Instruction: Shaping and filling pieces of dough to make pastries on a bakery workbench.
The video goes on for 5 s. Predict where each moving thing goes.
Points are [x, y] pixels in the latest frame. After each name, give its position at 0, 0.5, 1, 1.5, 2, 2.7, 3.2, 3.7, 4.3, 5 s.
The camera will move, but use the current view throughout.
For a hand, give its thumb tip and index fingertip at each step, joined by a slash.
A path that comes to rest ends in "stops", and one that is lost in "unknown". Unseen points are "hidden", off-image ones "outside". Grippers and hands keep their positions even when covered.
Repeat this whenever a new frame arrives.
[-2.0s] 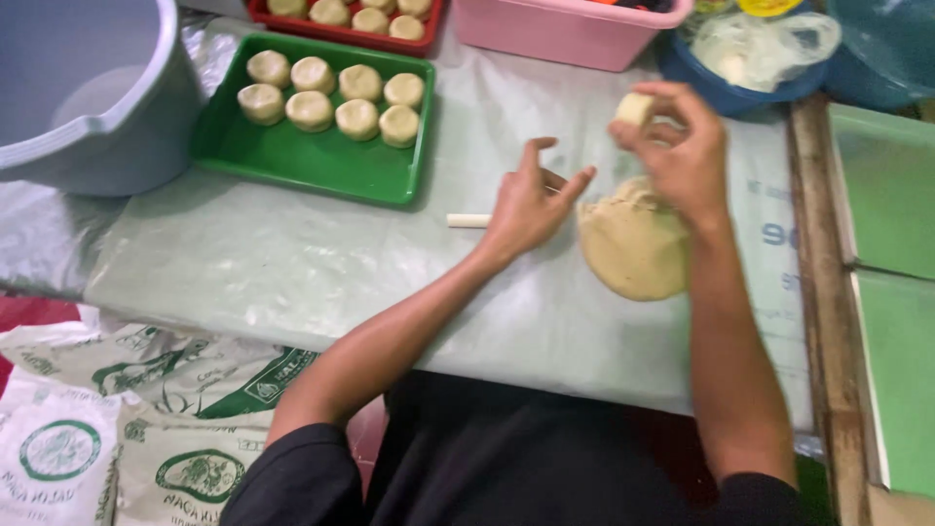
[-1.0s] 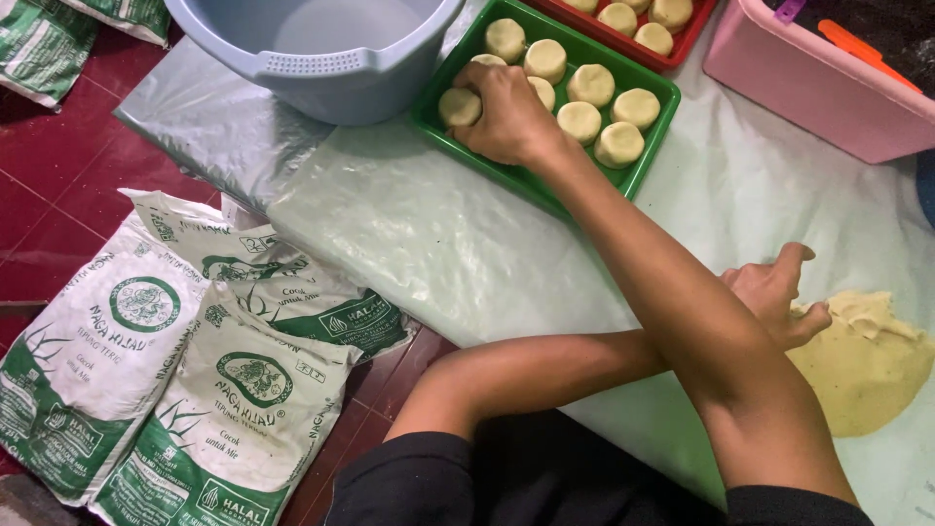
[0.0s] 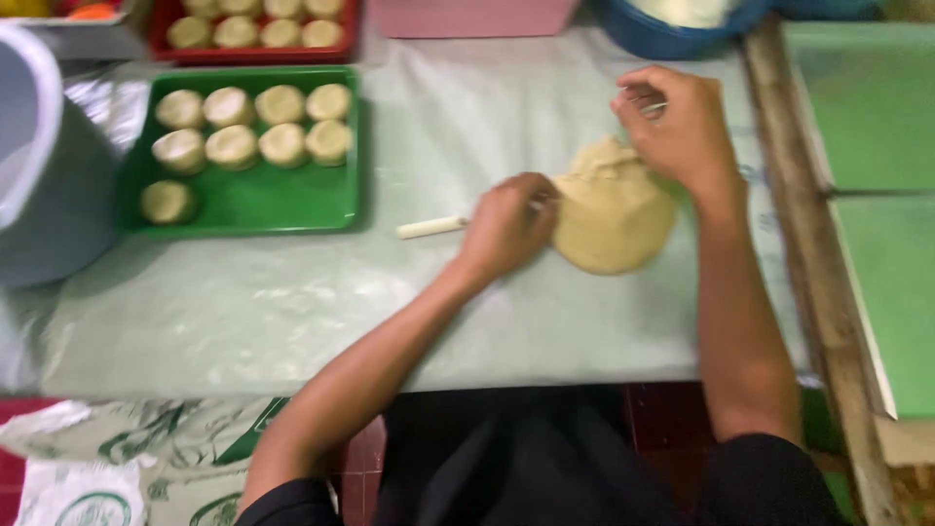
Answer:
small piece of dough: hidden hidden hidden hidden [611, 140] [630, 113] [517, 156] [515, 172] [528, 182] [523, 165]
left hand: [546, 209]/[547, 199] [562, 181]/[565, 143] [566, 153]/[550, 141] [580, 160]/[556, 141] [586, 167]/[563, 151] [574, 151]/[562, 135] [489, 119]/[537, 116] [521, 119]/[532, 151] [543, 120]/[525, 183] [520, 119]/[549, 138]
right hand: [615, 105]/[615, 84] [567, 147]/[559, 150] [550, 160]/[578, 162] [561, 126]/[592, 175] [637, 78]/[617, 148] [668, 91]/[649, 75] [524, 175]/[523, 136] [568, 142]/[572, 115] [588, 121]/[585, 111] [609, 166]/[599, 159]

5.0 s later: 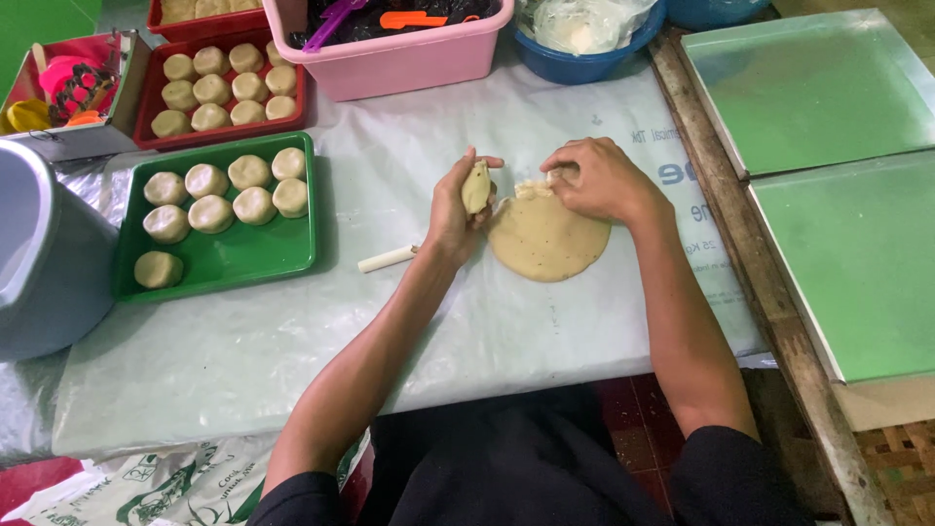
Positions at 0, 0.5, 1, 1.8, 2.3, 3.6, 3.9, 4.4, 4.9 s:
small piece of dough: [476, 188] [477, 201] [485, 201] [477, 197] [489, 208] [480, 202] [475, 199] [468, 183] [459, 187]
left hand: [467, 149]/[499, 162] [474, 154]/[495, 198] [488, 164]/[503, 160] [480, 156]/[496, 183] [507, 169]/[484, 210] [477, 166]/[492, 172] [485, 156]/[486, 176] [483, 157]/[493, 158] [477, 142]/[472, 201]
right hand: [555, 181]/[548, 176] [558, 174]/[554, 173] [531, 165]/[535, 134] [529, 161]/[518, 157] [539, 181]/[538, 186] [504, 173]/[508, 150] [480, 194]/[482, 187] [508, 167]/[500, 163] [498, 175]/[491, 162]

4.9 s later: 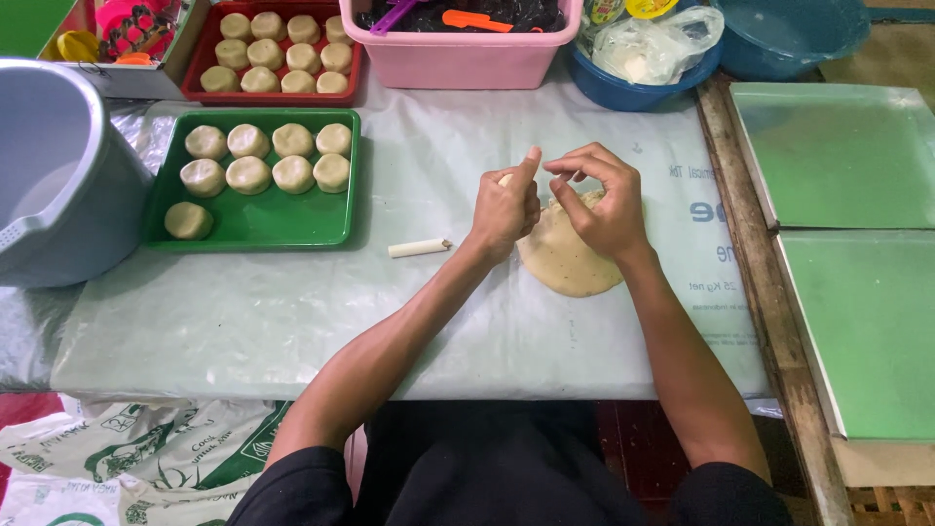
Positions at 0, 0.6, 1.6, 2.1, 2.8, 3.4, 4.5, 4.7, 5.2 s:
small piece of dough: [510, 187] [536, 207] [508, 201] [495, 180] [491, 184] [507, 193] stops
left hand: [536, 146]/[520, 202] [491, 154]/[558, 179] [489, 146]/[542, 149] [522, 159]/[526, 151] [507, 147]/[514, 195] [498, 160]/[519, 180] stops
right hand: [550, 181]/[546, 167] [513, 190]/[518, 172] [512, 210]/[498, 179] [518, 191]/[551, 129] [530, 190]/[527, 166] [525, 196]/[523, 176] [533, 202]/[529, 183] [527, 209]/[526, 183] [525, 206]/[524, 192]

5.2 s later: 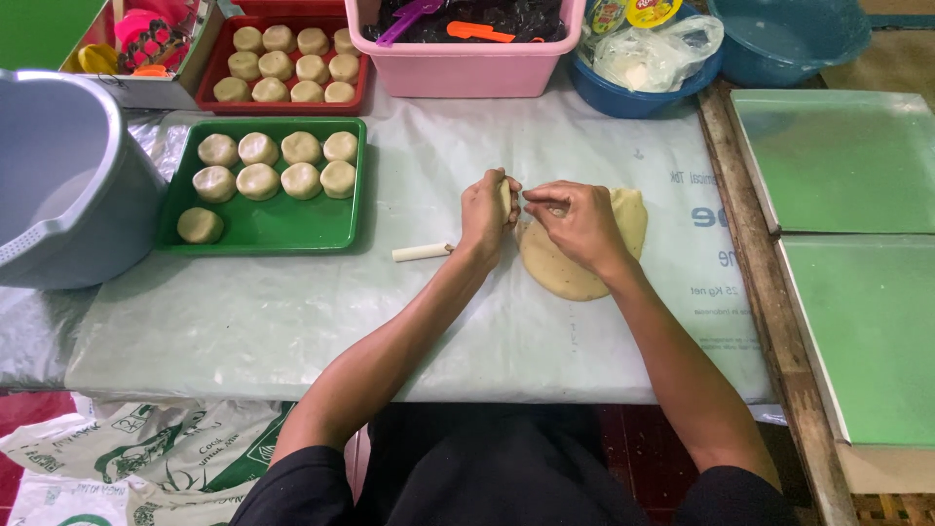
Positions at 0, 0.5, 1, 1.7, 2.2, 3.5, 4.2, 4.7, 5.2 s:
small piece of dough: [505, 200] [506, 202] [509, 202] [510, 202] [508, 196] [512, 207] [521, 211] [589, 205] [508, 224]
left hand: [500, 172]/[517, 188] [503, 168]/[517, 197] [511, 170]/[521, 198] [512, 173]/[522, 198] [524, 167]/[528, 200] [517, 168]/[518, 202] [518, 162]/[524, 205] [505, 152]/[558, 168] [476, 160]/[528, 139]
right hand: [526, 210]/[525, 196] [530, 214]/[525, 192] [532, 202]/[525, 185] [534, 196]/[526, 181] [539, 192]/[536, 176] [532, 191]/[539, 192] [527, 193]/[526, 158] [563, 168]/[556, 195] [479, 270]/[491, 175]

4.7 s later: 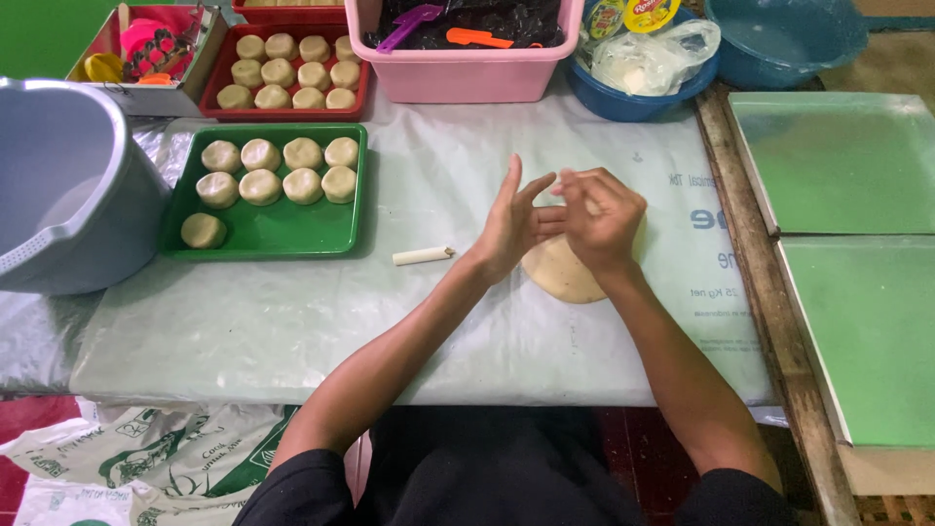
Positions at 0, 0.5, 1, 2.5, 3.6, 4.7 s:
small piece of dough: [587, 207] [507, 227] [496, 214] [560, 218] [523, 217] [560, 214]
left hand: [504, 156]/[557, 171] [476, 164]/[527, 143] [479, 165]/[452, 98] [585, 263]/[547, 137] [526, 181]/[488, 100] [584, 222]/[571, 213]
right hand: [561, 171]/[554, 198] [479, 273]/[490, 178] [522, 236]/[508, 154] [650, 171]/[580, 112] [562, 191]/[501, 170] [643, 175]/[597, 105]

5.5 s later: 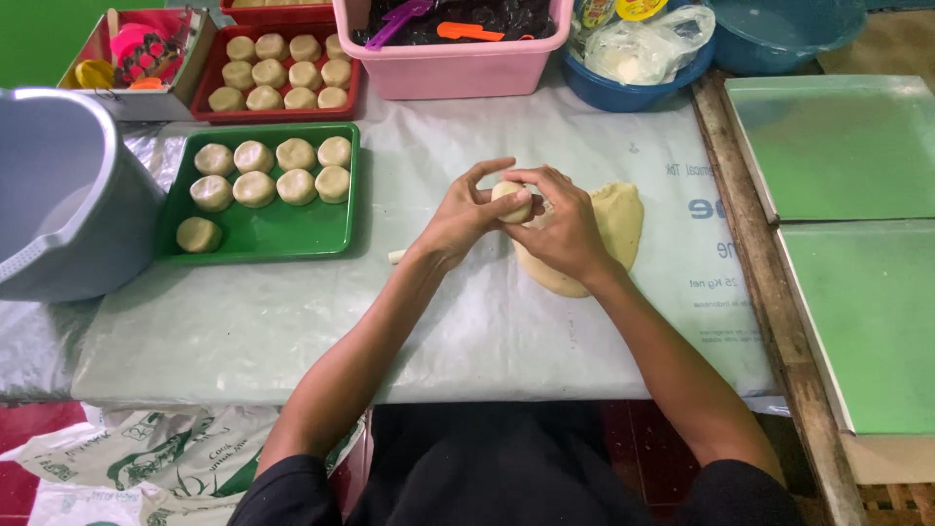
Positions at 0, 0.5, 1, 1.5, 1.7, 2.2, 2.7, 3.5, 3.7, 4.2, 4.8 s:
small piece of dough: [511, 202] [511, 205] [507, 208] [511, 210] [503, 210] [512, 222] [519, 220] [523, 210] [514, 210] stops
left hand: [524, 198]/[511, 163] [529, 212]/[514, 160] [521, 195]/[509, 158] [528, 211]/[510, 165] [525, 211]/[503, 159] [527, 219]/[506, 164] [533, 231]/[507, 165] [534, 214]/[509, 167] [527, 211]/[500, 161] [523, 201]/[499, 161] [524, 199]/[509, 164]
right hand: [493, 222]/[503, 178] [501, 224]/[498, 182] [489, 235]/[493, 182] [494, 237]/[495, 191] [501, 239]/[490, 190] [491, 245]/[490, 198] [502, 244]/[492, 188] [504, 234]/[504, 192] [501, 241]/[490, 187] [496, 240]/[490, 191] [494, 234]/[500, 186]

